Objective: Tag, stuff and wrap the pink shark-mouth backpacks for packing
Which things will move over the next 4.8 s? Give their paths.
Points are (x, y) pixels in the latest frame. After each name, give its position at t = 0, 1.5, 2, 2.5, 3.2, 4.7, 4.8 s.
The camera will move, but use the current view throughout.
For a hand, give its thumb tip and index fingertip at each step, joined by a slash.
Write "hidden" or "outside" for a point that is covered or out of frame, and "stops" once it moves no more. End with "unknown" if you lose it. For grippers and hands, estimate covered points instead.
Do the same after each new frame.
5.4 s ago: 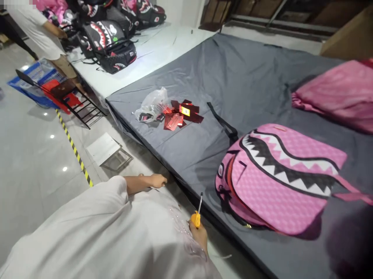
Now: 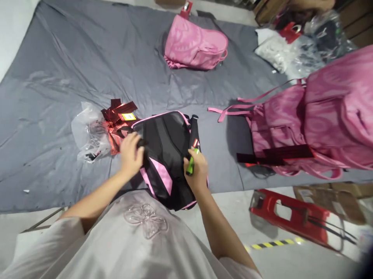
pink shark-mouth backpack: (166, 159) (171, 156) (168, 153) (166, 149) (165, 145) (166, 146) (166, 147)
green utility lighter: (192, 161) (211, 161) (206, 147) (201, 143) (199, 143) (201, 143) (203, 146)
left hand: (142, 148)/(140, 138) (185, 144)/(178, 137) (183, 144)/(180, 146) (183, 145)/(177, 143) (184, 145)/(177, 144) (184, 143)/(178, 144) (186, 142)/(180, 142)
right hand: (183, 160)/(184, 151) (205, 156)/(207, 150) (200, 141)/(195, 144) (191, 140)/(189, 145) stops

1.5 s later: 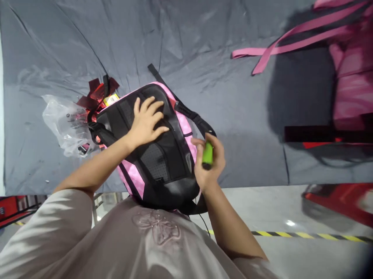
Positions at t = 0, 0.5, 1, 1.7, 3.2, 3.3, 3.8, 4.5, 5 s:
pink shark-mouth backpack: (153, 147) (148, 144) (146, 139) (145, 133) (146, 134) (146, 137) (153, 141) (163, 173) (165, 168)
green utility lighter: (207, 153) (198, 133) (195, 125) (194, 125) (196, 124) (198, 129) (193, 146) (156, 176) (158, 166)
left hand: (170, 129)/(163, 120) (167, 130)/(167, 132) (166, 131)/(166, 127) (169, 131)/(166, 128) (169, 128)/(167, 128) (171, 126)/(168, 125) (167, 113)/(158, 108) (138, 139)/(136, 121) (146, 149)/(148, 119)
right hand: (198, 146)/(202, 136) (187, 124)/(183, 127) (179, 122)/(180, 129) (179, 121)/(181, 129) (179, 122)/(181, 129) (180, 121)/(182, 127) (183, 138)/(183, 124) (150, 163)/(143, 160) (148, 166)/(147, 152)

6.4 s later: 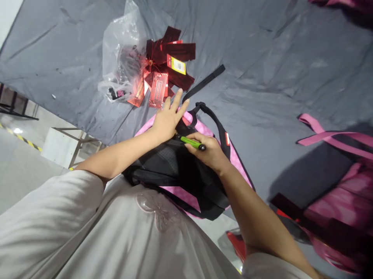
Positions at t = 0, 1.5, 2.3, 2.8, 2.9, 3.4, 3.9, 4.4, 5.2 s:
green utility lighter: (191, 143) (189, 140) (191, 142) (190, 140) (190, 140) (191, 141) (188, 149) (181, 148) (175, 141)
left hand: (182, 131)/(190, 100) (182, 129)/(189, 99) (178, 128)/(190, 98) (179, 130)/(191, 97) (178, 130)/(190, 97) (178, 131)/(190, 98) (162, 140)/(177, 101) (155, 135)/(172, 105) (154, 132)/(170, 105)
right hand: (186, 145)/(184, 142) (185, 138)/(183, 140) (185, 139)/(183, 138) (186, 139)/(184, 138) (186, 139)/(184, 138) (186, 139)/(183, 139) (182, 146)/(181, 148) (175, 147)/(176, 147) (169, 142)/(167, 137)

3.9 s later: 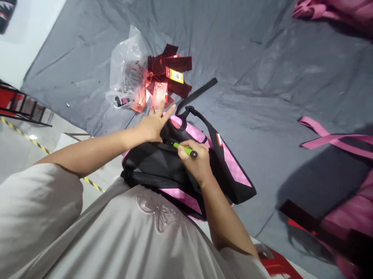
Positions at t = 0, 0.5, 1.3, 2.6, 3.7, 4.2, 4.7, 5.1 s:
pink shark-mouth backpack: (186, 167) (186, 169) (185, 168) (190, 170) (187, 168) (190, 163) (188, 159) (188, 159)
green utility lighter: (185, 149) (179, 149) (173, 142) (169, 152) (166, 150) (163, 147) (160, 146) (159, 149)
left hand: (162, 142)/(175, 106) (156, 137)/(170, 110) (154, 134)/(169, 110) (150, 135)/(169, 111) (153, 135)/(170, 111) stops
right hand: (179, 146)/(179, 149) (173, 147)/(174, 148) (167, 143)/(166, 139) (166, 152)/(164, 145) (163, 150)/(161, 143) (159, 148)/(157, 140) stops

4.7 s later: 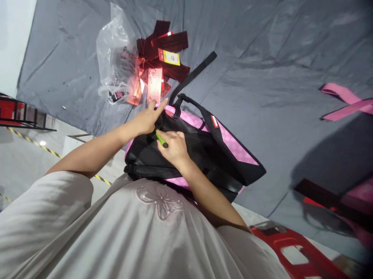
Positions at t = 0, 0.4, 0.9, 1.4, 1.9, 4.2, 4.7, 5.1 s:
green utility lighter: (161, 139) (161, 142) (160, 140) (158, 139) (174, 136) (197, 136) (195, 144) (194, 145)
left hand: (153, 126)/(168, 97) (153, 126)/(168, 99) (153, 126)/(168, 98) (152, 125)/(168, 98) (153, 125)/(168, 98) (125, 96)/(124, 90) (125, 97)/(126, 94) unknown
right hand: (159, 141)/(156, 133) (159, 141)/(156, 132) (158, 141)/(155, 132) (157, 141)/(154, 133) (169, 138)/(165, 131) (193, 123)/(191, 125) (191, 131)/(189, 132) (190, 133)/(187, 135)

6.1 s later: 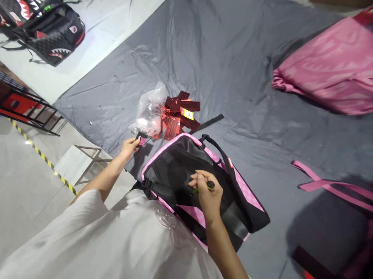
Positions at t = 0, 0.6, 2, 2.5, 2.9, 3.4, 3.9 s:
pink shark-mouth backpack: (201, 190) (201, 190) (186, 185) (187, 186) (189, 184) (190, 183) (199, 191)
green utility lighter: (203, 188) (199, 173) (175, 145) (229, 159) (235, 168) (249, 250) (253, 265)
small pink and black tag: (142, 139) (187, 161) hidden hidden (147, 128) stops
left hand: (143, 137)/(140, 141) (185, 162)/(180, 161) (170, 153)/(167, 146) (168, 151)/(164, 145) (172, 150)/(167, 144) (181, 145)/(168, 136) (214, 226)/(224, 212)
right hand: (198, 173)/(195, 172) (189, 165)/(187, 165) (176, 149)/(173, 149) (197, 158)/(197, 163) (235, 176)/(233, 168) (246, 237)/(239, 235) (281, 275)/(257, 262)

